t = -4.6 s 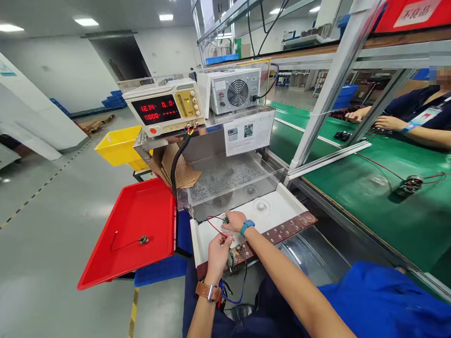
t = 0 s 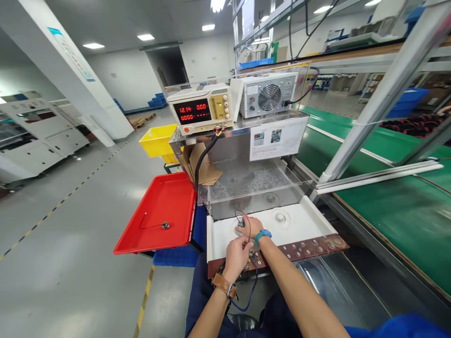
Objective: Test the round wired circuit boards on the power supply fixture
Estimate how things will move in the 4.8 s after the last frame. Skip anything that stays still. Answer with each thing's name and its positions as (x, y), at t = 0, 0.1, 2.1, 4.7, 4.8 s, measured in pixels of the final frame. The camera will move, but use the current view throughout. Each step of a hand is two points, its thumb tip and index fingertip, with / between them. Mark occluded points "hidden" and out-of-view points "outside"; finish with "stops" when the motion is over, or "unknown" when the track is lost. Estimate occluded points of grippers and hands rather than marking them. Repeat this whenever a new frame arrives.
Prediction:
round wired circuit board: hidden hidden hidden (334, 246) (274, 233)
right hand: (237, 227)/(242, 221) (237, 227)/(242, 222) (236, 228)/(239, 225) (336, 256)/(333, 247) (271, 234)/(277, 234)

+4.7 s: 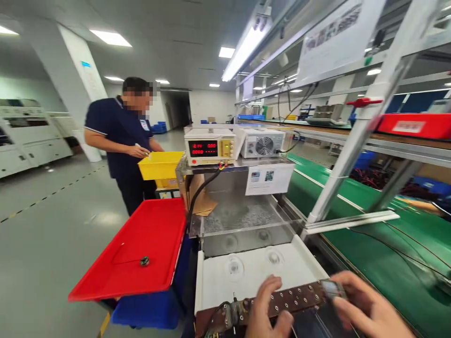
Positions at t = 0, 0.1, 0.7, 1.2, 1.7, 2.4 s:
round wired circuit board: (331, 289) (276, 272) (237, 263) (235, 267) (234, 267) (239, 265)
left hand: (289, 313)/(279, 285) (296, 324)/(291, 297) (241, 336)/outside outside (245, 323)/(246, 326) (247, 289)/(251, 289)
right hand: (334, 300)/(331, 291) (274, 273)/(278, 275) (231, 261)/(240, 262) (240, 259)/(240, 259) (234, 270)/(236, 264) (235, 270)/(238, 262)

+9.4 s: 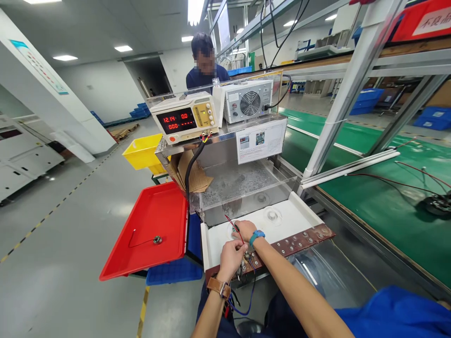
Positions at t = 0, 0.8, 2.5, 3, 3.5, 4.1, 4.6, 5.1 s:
round wired circuit board: hidden hidden hidden hidden (331, 248) (232, 228) (234, 230) (236, 227)

